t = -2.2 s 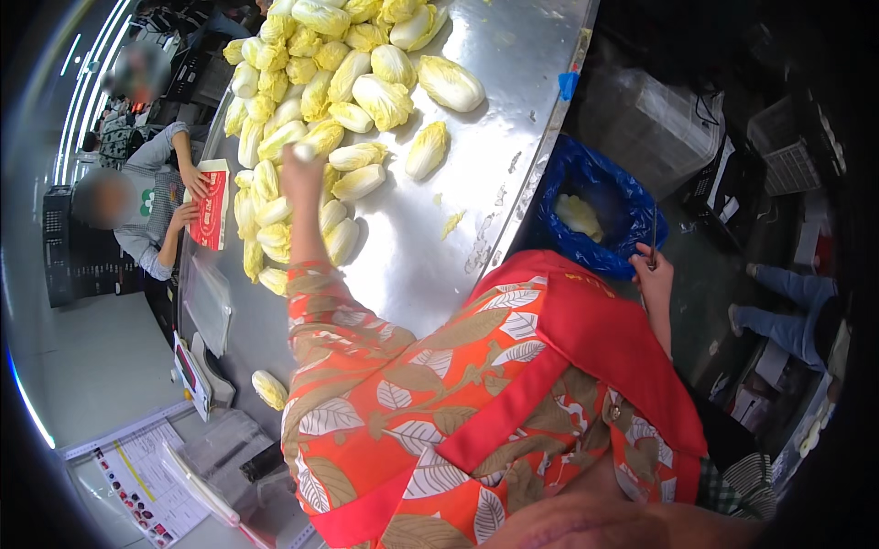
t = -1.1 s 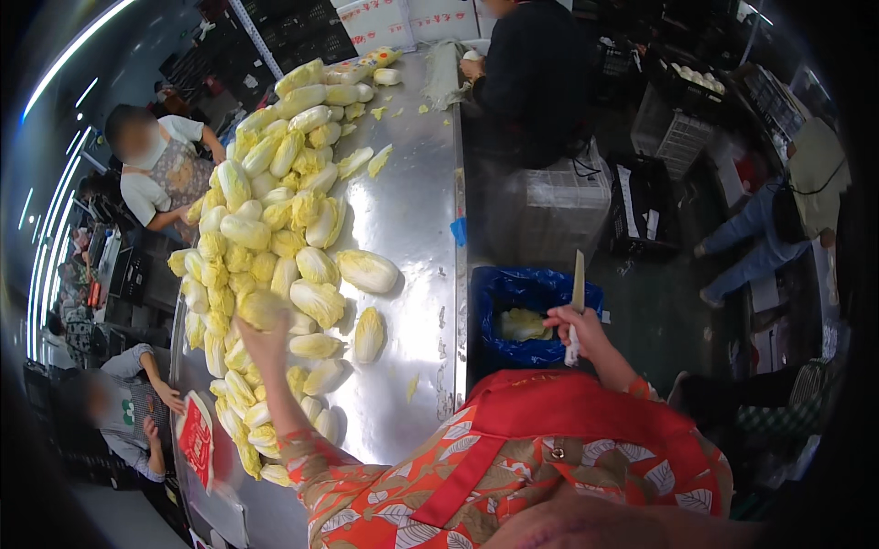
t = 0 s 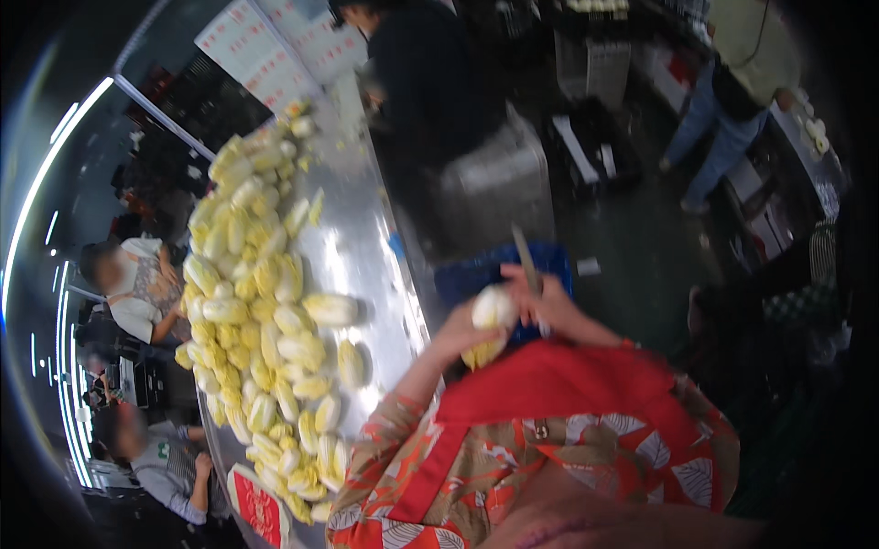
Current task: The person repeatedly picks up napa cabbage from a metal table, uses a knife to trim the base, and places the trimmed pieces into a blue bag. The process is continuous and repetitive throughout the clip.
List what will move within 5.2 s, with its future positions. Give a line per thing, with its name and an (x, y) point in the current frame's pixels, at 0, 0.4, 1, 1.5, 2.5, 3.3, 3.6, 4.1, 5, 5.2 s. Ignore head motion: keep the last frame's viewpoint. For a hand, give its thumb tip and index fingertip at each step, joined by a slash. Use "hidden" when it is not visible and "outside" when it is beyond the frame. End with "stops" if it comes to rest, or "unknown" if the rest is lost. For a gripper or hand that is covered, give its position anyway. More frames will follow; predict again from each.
kitchen knife: (529, 269) (504, 312) (504, 326) (508, 331) (502, 326) (526, 273) (533, 277) (528, 271) (535, 269) (550, 268)
napa cabbage: (489, 325) (481, 326) (488, 338) (492, 336) (494, 339) (492, 322) (489, 319) (489, 318) (494, 301) (508, 293)
left hand: (503, 333)/(502, 300) (497, 335)/(491, 304) (502, 345)/(500, 316) (504, 351)/(503, 324) (505, 354)/(499, 327) (508, 327)/(497, 295) (512, 327)/(486, 290) (503, 318)/(479, 287) (466, 273)/(488, 269) (475, 260)/(493, 263)
right hand: (512, 298)/(507, 273) (521, 318)/(519, 314) (519, 329)/(521, 328) (523, 331)/(526, 333) (525, 338)/(523, 331) (515, 299)/(506, 296) (517, 303)/(510, 297) (510, 313)/(512, 289) (513, 296)/(505, 275) (534, 283)/(517, 270)

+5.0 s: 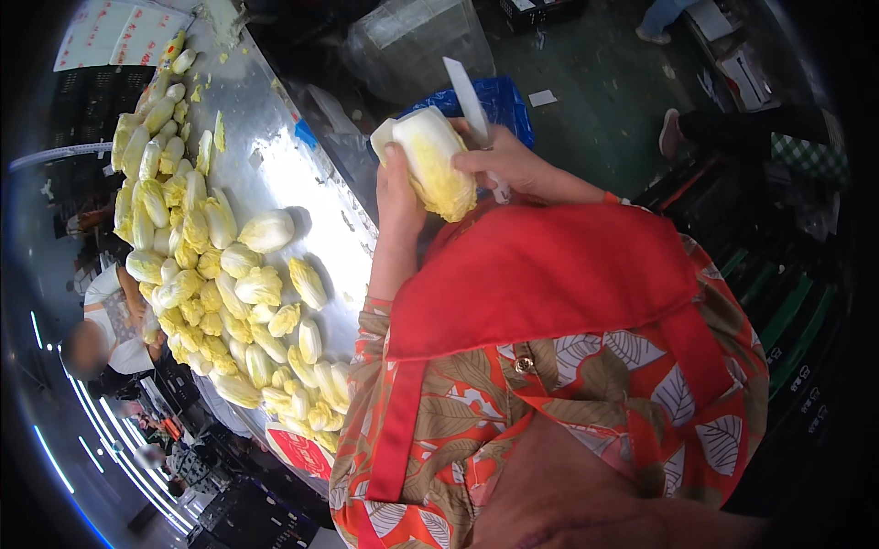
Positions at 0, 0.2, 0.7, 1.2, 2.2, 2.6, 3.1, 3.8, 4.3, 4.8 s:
kitchen knife: (474, 115) (494, 109) (509, 101) (499, 95) (473, 114) (481, 118) (439, 117) (445, 138) (454, 127) (451, 127)
napa cabbage: (434, 165) (450, 150) (467, 137) (417, 163) (445, 163) (440, 167) (423, 166) (433, 169) (425, 180) (415, 175)
left hand: (387, 143)/(415, 129) (394, 123)/(420, 119) (450, 123)/(438, 108) (385, 148)/(406, 119) (444, 151)/(415, 122) (446, 172)/(407, 120) (404, 160)/(412, 122) (421, 161)/(408, 131) (409, 163)/(423, 150) (384, 163)/(416, 126)
right hand: (453, 156)/(437, 131) (477, 133)/(452, 121) (488, 135)/(480, 107) (496, 128)/(491, 98) (469, 157)/(451, 130) (491, 144)/(474, 112) (441, 170)/(427, 136) (459, 166)/(441, 127) (467, 166)/(443, 136) (439, 170)/(432, 148)

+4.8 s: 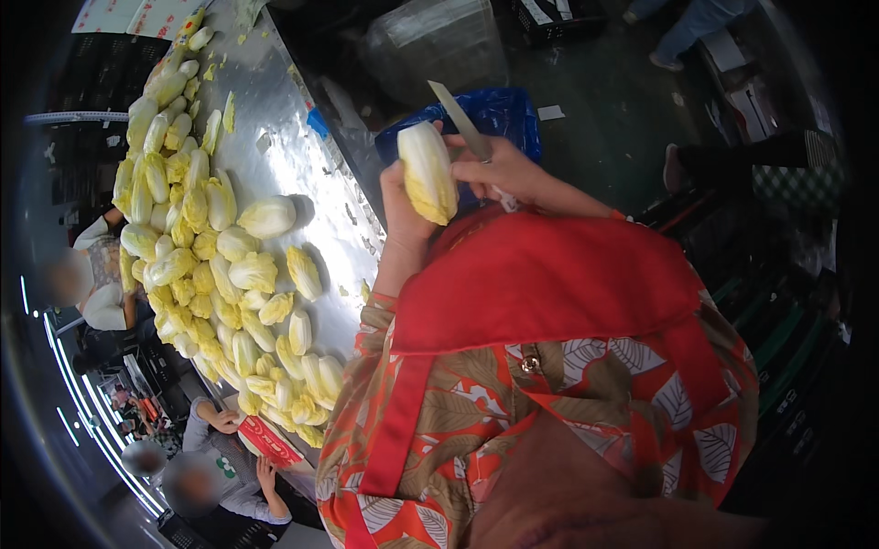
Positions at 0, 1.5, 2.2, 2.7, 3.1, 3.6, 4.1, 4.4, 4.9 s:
kitchen knife: (467, 129) (475, 131) (536, 106) (459, 130) (497, 117) (526, 105) (535, 129) (544, 122) (526, 132)
napa cabbage: (427, 173) (455, 189) (390, 182) (426, 141) (423, 144) (422, 194) (314, 231) (274, 327) (255, 402)
left hand: (398, 157)/(432, 125) (459, 174)/(454, 156) (351, 157)/(373, 146) (387, 127)/(407, 117) (397, 134)/(405, 126) (408, 191)/(436, 156) (296, 211)/(298, 203) (251, 313)/(247, 319) (254, 370)/(232, 389)
right hand: (452, 170)/(445, 148) (466, 189)/(451, 146) (508, 134)/(507, 126) (450, 187)/(444, 129) (471, 154)/(470, 146) (505, 121)/(505, 114) (521, 148)/(515, 134) (534, 147)/(531, 136) (523, 160)/(519, 148)

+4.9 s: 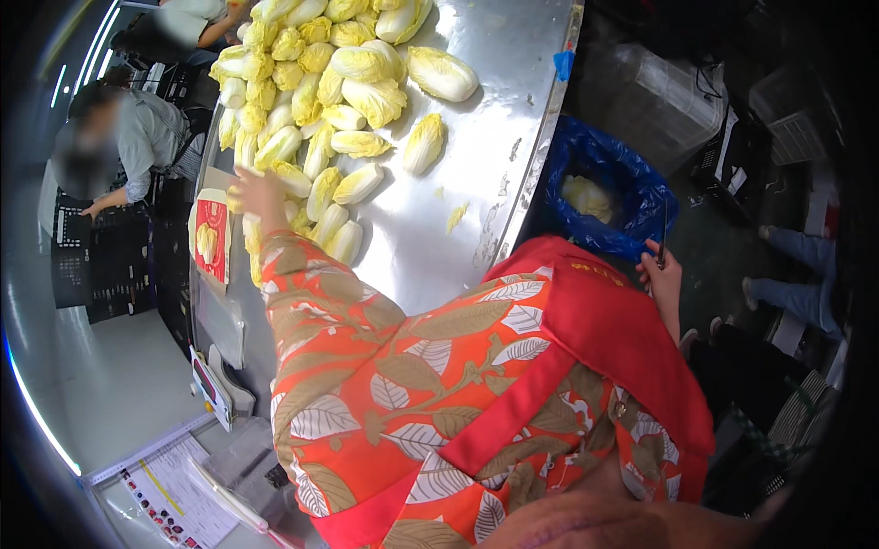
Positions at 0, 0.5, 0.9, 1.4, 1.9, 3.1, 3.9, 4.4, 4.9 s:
kitchen knife: (663, 240) (662, 251) (649, 256) (607, 230) (604, 243) (603, 232) (670, 221) (646, 219) (689, 245)
napa cabbage: (249, 198) (292, 177) stops
napa cabbage: (360, 63) (365, 59) (434, 63) (597, 230) (605, 238) (613, 247) (620, 233) (622, 239) (612, 201)
left hand: (272, 169)/(236, 166) (379, 44)/(329, 49) (386, 75)/(388, 53) (602, 247)/(606, 208) (608, 264)/(615, 227) (609, 270)/(611, 230) (614, 246)/(620, 205) (619, 194)/(618, 204) (565, 132)/(588, 161)
right hand: (645, 253)/(646, 242) (643, 259)/(647, 246) (635, 258)/(638, 244) (616, 249)/(615, 229) (617, 260)/(616, 256) (617, 261)/(618, 255) (644, 230)/(634, 219) (621, 236)/(636, 210) (665, 244)/(671, 227)

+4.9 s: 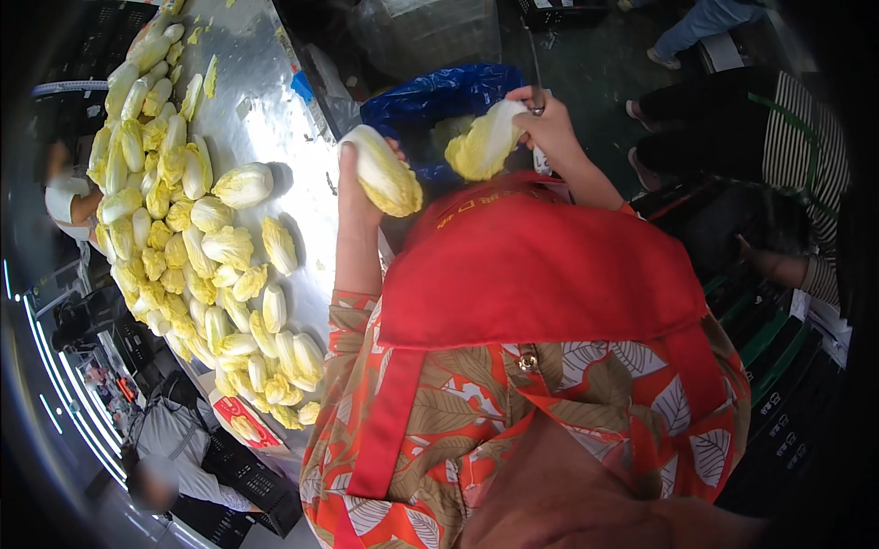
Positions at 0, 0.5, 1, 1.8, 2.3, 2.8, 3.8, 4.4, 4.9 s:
kitchen knife: (536, 93) (448, 136) (471, 97) (470, 102) (454, 102) (457, 101) (473, 97) (488, 108) (565, 82)
napa cabbage: (383, 170) (413, 151) (414, 154) (430, 161) (441, 170) (442, 170) (451, 169) (433, 167) (361, 154)
left hand: (335, 144)/(383, 135) (359, 125)/(407, 116) (387, 135)/(396, 117) (432, 146)/(418, 117) (455, 174)/(424, 110) (455, 175)/(428, 110) (462, 183)/(456, 121) (436, 162)/(429, 130) (339, 139)/(355, 123)
right hand: (513, 118)/(507, 98) (429, 169)/(427, 119) (458, 142)/(449, 122) (448, 147)/(435, 120) (466, 156)/(442, 131) (462, 154)/(442, 131) (466, 172)/(444, 122) (476, 181)/(453, 135) (530, 115)/(528, 99)

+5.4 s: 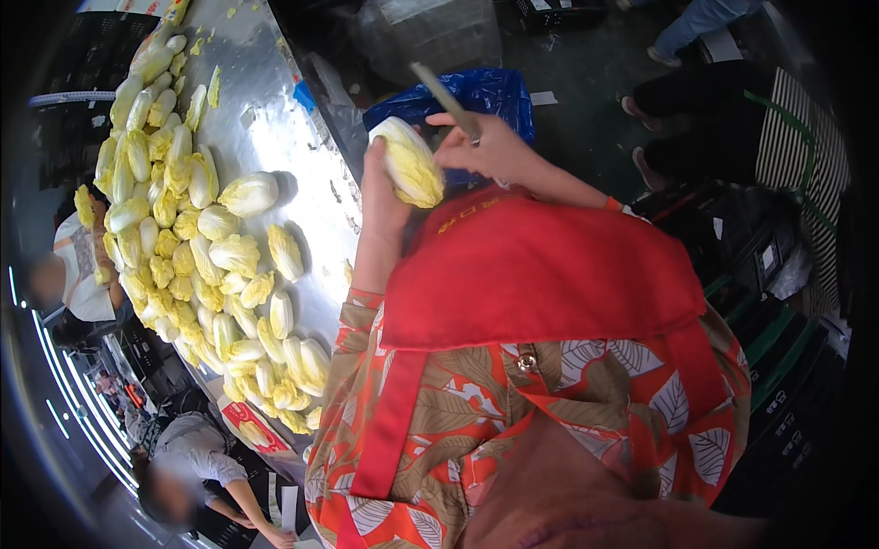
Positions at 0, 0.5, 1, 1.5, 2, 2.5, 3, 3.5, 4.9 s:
kitchen knife: (452, 107) (434, 126) (452, 119) (439, 122) (446, 102) (427, 133) (432, 132) (438, 124) (437, 122)
napa cabbage: (408, 162) (424, 164) (422, 166) (432, 174) (419, 168) (415, 166) (425, 171) (428, 179) (433, 164)
left hand: (372, 136)/(400, 125) (404, 136)/(410, 123) (381, 135)/(397, 120) (395, 139)/(415, 126) (419, 157)/(397, 130) (401, 158)/(393, 124) (414, 161)/(394, 118) (434, 172)/(403, 121) (422, 156)/(422, 136)
right hand: (441, 161)/(436, 126) (446, 174)/(432, 131) (447, 163)/(436, 134) (452, 167)/(440, 138) (469, 141)/(456, 113) (443, 186)/(427, 143) (442, 185)/(427, 143) (453, 189)/(433, 147) (453, 162)/(441, 145)

